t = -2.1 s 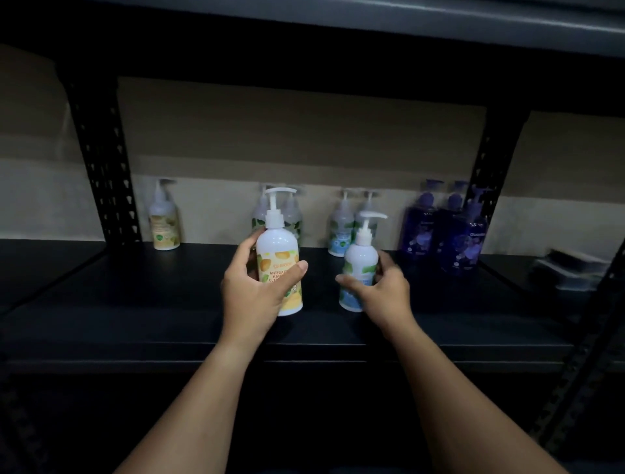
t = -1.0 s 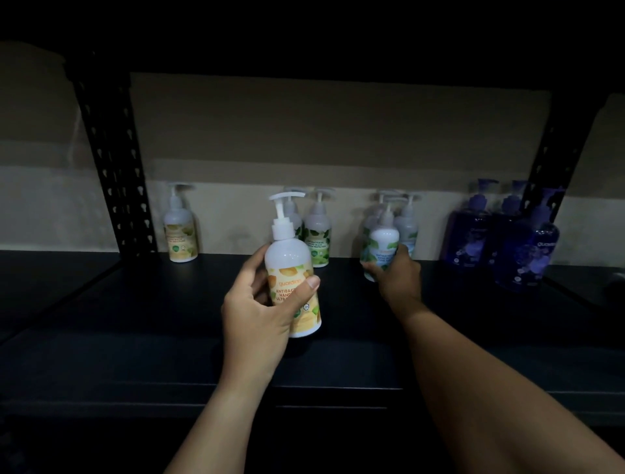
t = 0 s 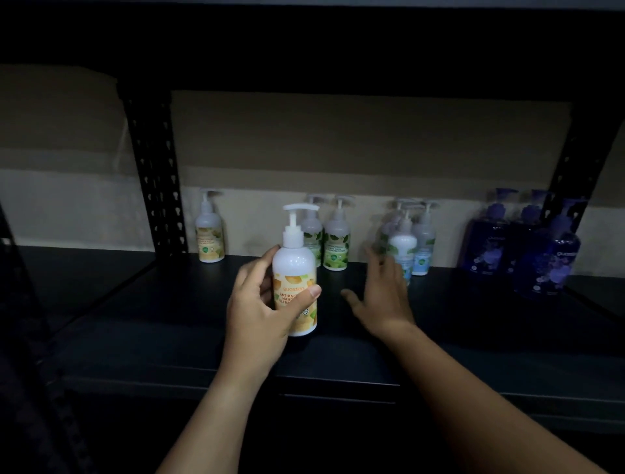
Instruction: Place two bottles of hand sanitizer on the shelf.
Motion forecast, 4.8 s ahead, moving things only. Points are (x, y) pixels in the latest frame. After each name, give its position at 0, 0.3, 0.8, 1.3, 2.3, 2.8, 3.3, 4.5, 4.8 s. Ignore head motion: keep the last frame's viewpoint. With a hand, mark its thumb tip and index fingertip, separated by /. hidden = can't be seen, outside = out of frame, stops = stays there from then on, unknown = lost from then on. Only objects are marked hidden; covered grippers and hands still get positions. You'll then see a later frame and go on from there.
white pump bottle with yellow label: (295, 281) (241, 292) (221, 289) (232, 248) (237, 235) stops
left hand: (318, 289)/(285, 246) (262, 300)/(232, 256) (240, 300)/(210, 259) (243, 261)/(220, 227) (244, 244)/(221, 214) (246, 249)/(211, 210) (271, 304)/(226, 251) outside outside
right hand: (345, 289)/(368, 249) (269, 311)/(275, 273) (258, 314)/(254, 296) (257, 313)/(253, 294) (257, 313)/(253, 292) (256, 314)/(253, 294) (276, 328)/(288, 335) outside outside

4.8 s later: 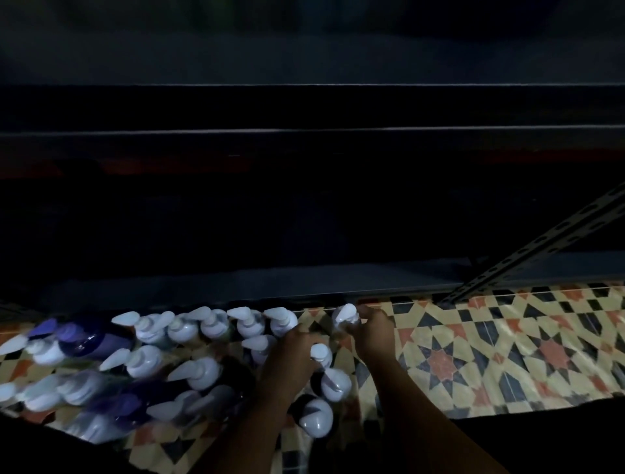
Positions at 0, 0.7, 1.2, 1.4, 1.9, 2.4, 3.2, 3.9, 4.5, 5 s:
white pump bottle with blue label: (320, 357) (320, 336) (293, 397) (288, 397) (288, 391) (281, 385) (281, 380) (286, 369) (140, 135) outside
white pump bottle with yellow label: (346, 321) (359, 314) (347, 398) (353, 410) (363, 406) (357, 397) (358, 389) (360, 372) (369, 190) outside
left hand: (317, 358)/(319, 357) (318, 308)/(312, 288) (321, 332)/(305, 345) (335, 392)/(294, 346) (319, 375)/(284, 361) (326, 373)/(289, 331) (296, 344)/(287, 316) (304, 346)/(284, 308) (153, 54)/outside unknown
right hand: (342, 326)/(345, 321) (367, 306)/(374, 301) (354, 343)/(347, 339) (370, 344)/(350, 352) (329, 372)/(378, 352) (348, 355)/(355, 340) (358, 361)/(361, 330) (334, 362)/(377, 337) (318, 173)/(409, 79) outside

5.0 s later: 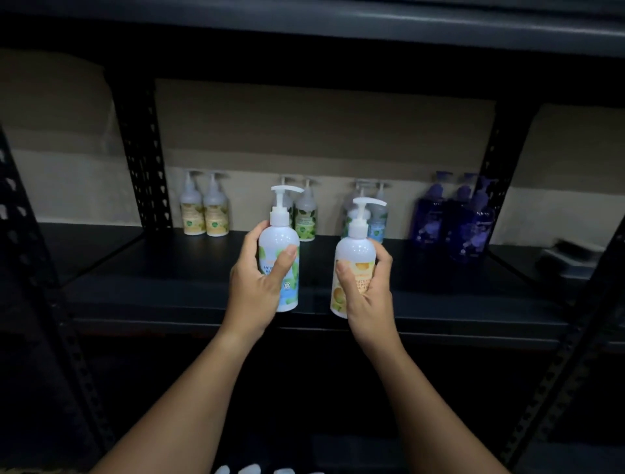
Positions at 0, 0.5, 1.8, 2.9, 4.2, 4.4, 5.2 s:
white pump bottle with blue label: (280, 262) (244, 252) (135, 245) (131, 247) (211, 247) (259, 246) (361, 264)
white pump bottle with yellow label: (353, 271) (300, 263) (188, 218) (187, 217) stops
left hand: (292, 245)/(274, 224) (256, 231)/(236, 214) (129, 221)/(107, 216) (124, 221)/(104, 217) (220, 229)/(204, 211) (268, 234)/(255, 212) (382, 259)/(363, 230)
right hand: (340, 264)/(361, 242) (287, 262)/(307, 237) (171, 241)/(198, 224) (170, 241)/(198, 224) (246, 272)/(257, 274) (303, 279)/(315, 275) (395, 278)/(396, 266)

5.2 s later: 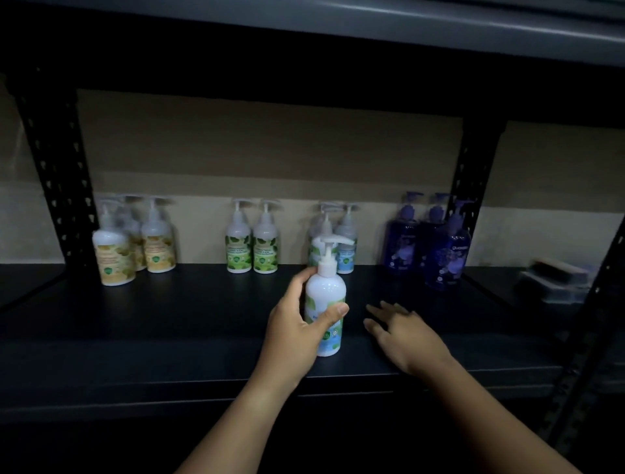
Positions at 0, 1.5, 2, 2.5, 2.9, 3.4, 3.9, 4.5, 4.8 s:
white pump bottle with blue label: (325, 307) (355, 257) (352, 255) stops
left hand: (347, 304)/(324, 267) (369, 266)/(343, 235) (363, 262)/(340, 230) (363, 261)/(339, 229) (362, 269)/(339, 232) (375, 323)/(356, 274) outside outside outside
right hand: (367, 318)/(368, 301) (370, 316)/(373, 299) (369, 316)/(373, 300) (369, 317)/(373, 300) (368, 316)/(373, 301) (380, 334)/(390, 343) outside outside outside

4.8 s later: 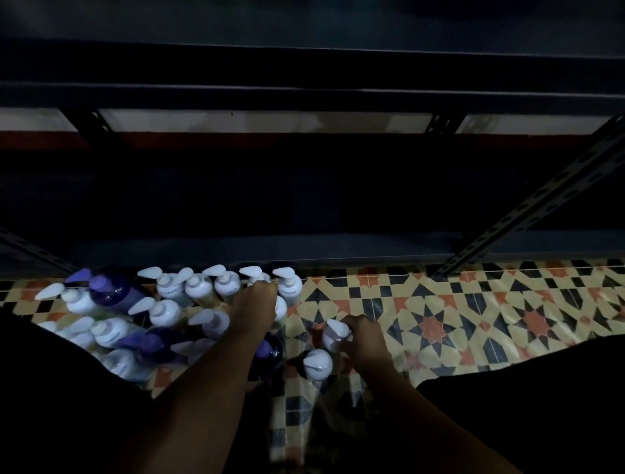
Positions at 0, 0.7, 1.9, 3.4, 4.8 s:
white pump bottle with green label: (276, 309) (295, 303) (296, 338) (282, 311) hidden
white pump bottle with green label: (335, 335) (355, 324) (363, 356) (358, 347) hidden
left hand: (268, 300)/(269, 288) (292, 256)/(292, 259) (315, 290)/(284, 280) (314, 280)/(297, 258) outside
right hand: (330, 344)/(335, 339) (365, 288)/(358, 290) (341, 295)/(354, 284) (331, 291)/(340, 267) outside

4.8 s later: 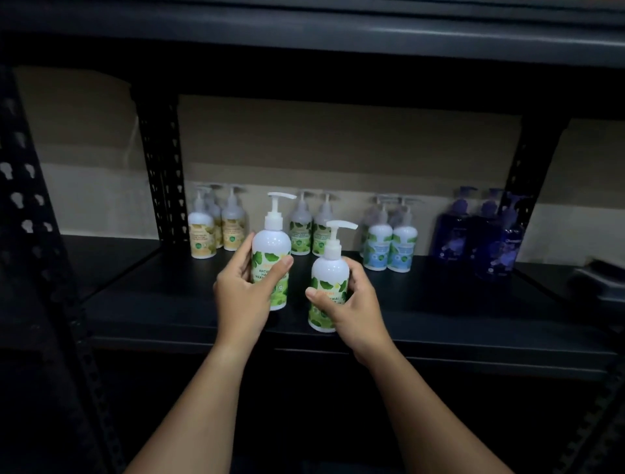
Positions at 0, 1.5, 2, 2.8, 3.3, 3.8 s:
white pump bottle with green label: (271, 264) (261, 252) (261, 252) (262, 253) (265, 253) (273, 250)
white pump bottle with green label: (328, 288) (298, 234) stops
left hand: (292, 259)/(258, 232) (272, 245)/(250, 230) (272, 245)/(251, 230) (275, 246)/(251, 229) (277, 248)/(259, 231) (288, 239)/(265, 224)
right hand: (309, 293)/(329, 262) (286, 258)/(304, 246) (281, 268)/(313, 242) (322, 244)/(333, 238) (323, 244)/(331, 236) (326, 262)/(329, 247)

